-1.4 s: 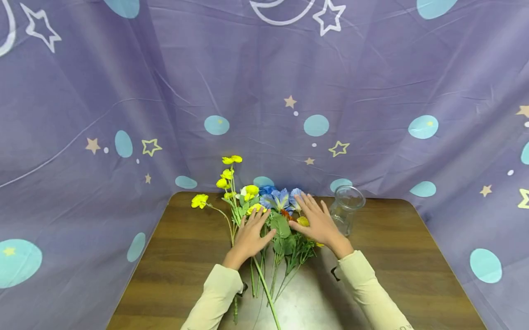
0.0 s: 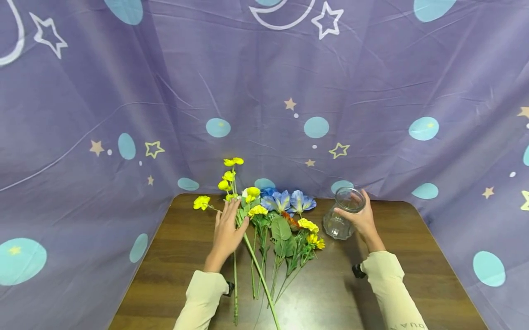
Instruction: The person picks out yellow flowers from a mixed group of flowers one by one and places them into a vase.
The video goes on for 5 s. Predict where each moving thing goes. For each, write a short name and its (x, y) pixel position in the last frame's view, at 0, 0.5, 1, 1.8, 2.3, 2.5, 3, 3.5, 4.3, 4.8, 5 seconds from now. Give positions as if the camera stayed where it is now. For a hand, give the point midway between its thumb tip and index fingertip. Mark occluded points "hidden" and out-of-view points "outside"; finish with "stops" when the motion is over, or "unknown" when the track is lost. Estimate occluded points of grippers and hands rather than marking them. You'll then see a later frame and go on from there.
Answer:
yellow flower stem with light green leaves: (240, 220) (240, 220) (240, 220) (240, 220) (240, 220) (243, 220) (246, 219) (245, 217) (249, 211) stops
left hand: (238, 208) (229, 208) (231, 220) (239, 235) (239, 236) (240, 235) (244, 234) (242, 227) (244, 218) stops
right hand: (345, 199) (335, 204) stops

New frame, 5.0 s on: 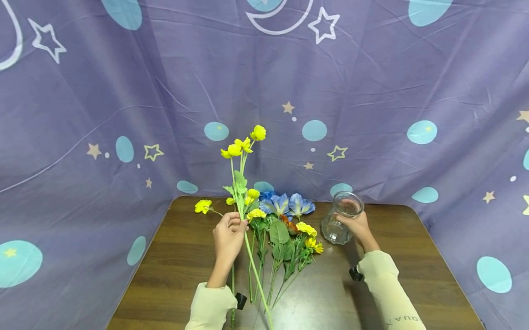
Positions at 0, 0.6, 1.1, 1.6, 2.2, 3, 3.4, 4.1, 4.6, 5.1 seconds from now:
yellow flower stem with light green leaves: (242, 211) (242, 200) (251, 184) (266, 172) (277, 165) (291, 135) (300, 130) (296, 113) (318, 125) (336, 137)
left hand: (238, 218) (239, 201) (248, 183) (263, 172) (274, 166) (290, 137) (300, 132) (298, 115) (317, 126) (334, 140)

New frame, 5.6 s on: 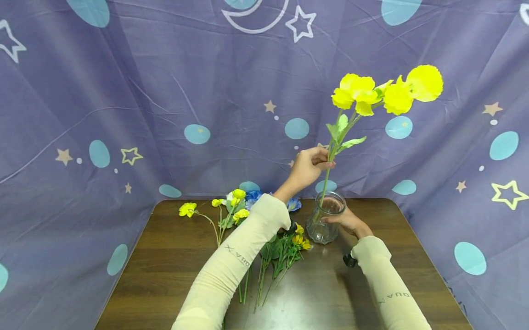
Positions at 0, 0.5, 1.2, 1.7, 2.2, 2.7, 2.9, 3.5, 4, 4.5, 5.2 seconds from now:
yellow flower stem with light green leaves: (332, 154) (328, 158) (322, 161) (313, 164) (305, 162) (306, 160) (307, 159) (315, 159) (319, 157) (313, 158) (307, 156)
left hand: (328, 161) (324, 165) (320, 168) (314, 174) (312, 178) (313, 178) (314, 179) (319, 178) (322, 179) (317, 182) (315, 185)

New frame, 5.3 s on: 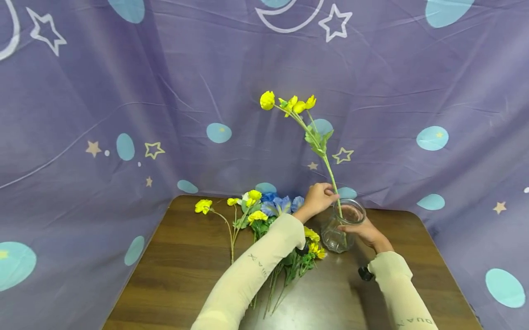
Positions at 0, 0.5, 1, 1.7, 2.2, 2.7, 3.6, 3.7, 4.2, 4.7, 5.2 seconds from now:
yellow flower stem with wide branches: (232, 246) (232, 246) (232, 246) (232, 246) (232, 246) (232, 246) (235, 240) (235, 239) (231, 228) (230, 215) (231, 205)
left hand: (331, 191) (295, 187) (251, 187) (220, 219) (217, 217) (229, 234) (232, 237) (231, 237) (228, 225) (228, 211) (230, 201)

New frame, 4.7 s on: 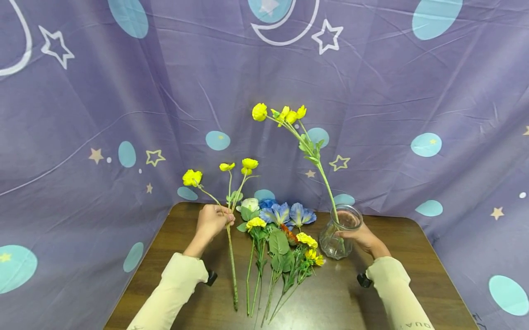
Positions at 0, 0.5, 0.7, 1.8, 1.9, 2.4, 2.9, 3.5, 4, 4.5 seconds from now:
yellow flower stem with wide branches: (228, 220) (230, 210) (231, 207) (244, 176) (250, 167) (274, 146) (297, 139) (332, 145) (349, 161) (349, 168)
left hand: (226, 216) (229, 206) (230, 204) (242, 168) (247, 158) (273, 136) (296, 130) (333, 135) (351, 154) (352, 161)

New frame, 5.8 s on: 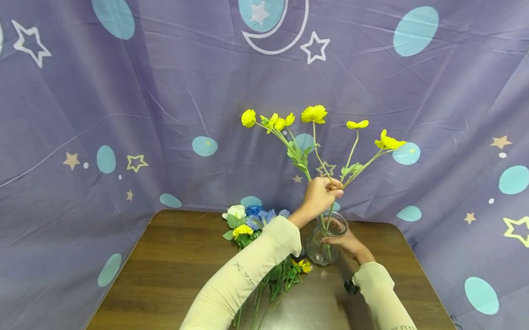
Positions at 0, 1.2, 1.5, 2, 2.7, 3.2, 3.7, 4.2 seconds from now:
yellow flower stem with wide branches: (336, 192) (335, 198) (343, 202) (340, 204) (342, 204) stops
left hand: (337, 190) (333, 197) (342, 201) (340, 204) (340, 204) (337, 210) stops

